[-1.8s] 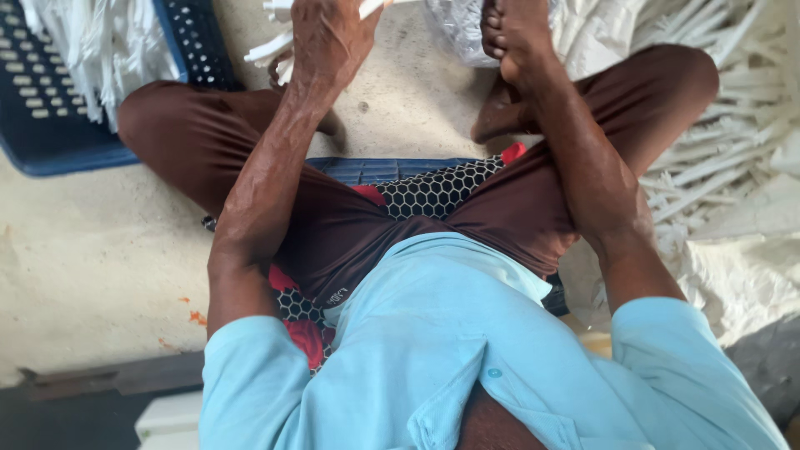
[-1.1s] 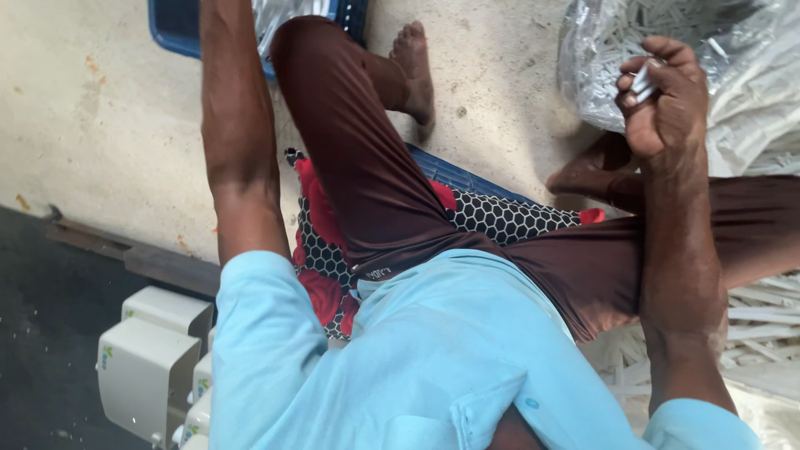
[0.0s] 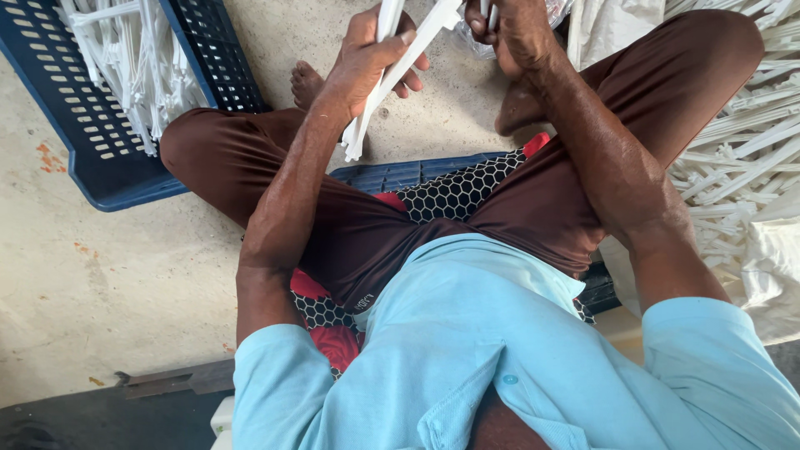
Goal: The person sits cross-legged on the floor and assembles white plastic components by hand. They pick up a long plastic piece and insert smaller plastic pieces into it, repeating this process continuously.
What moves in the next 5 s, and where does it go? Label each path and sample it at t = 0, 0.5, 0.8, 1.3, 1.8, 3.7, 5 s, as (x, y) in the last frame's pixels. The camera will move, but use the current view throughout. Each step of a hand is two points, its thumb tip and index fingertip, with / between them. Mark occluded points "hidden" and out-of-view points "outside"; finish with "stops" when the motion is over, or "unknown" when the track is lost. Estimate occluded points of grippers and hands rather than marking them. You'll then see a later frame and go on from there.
bunch of long white plastic strips: (392, 60) (377, 27) (365, 23) (369, 25) (371, 29) (382, 37) (382, 38)
handful of small white plastic pieces: (489, 13) (493, 2) outside outside hidden hidden hidden
left hand: (403, 34)/(411, 30) (406, 17)/outside (387, 7)/outside (394, 6)/outside (397, 15)/(397, 1) (414, 24)/(407, 12) (415, 25)/(408, 11)

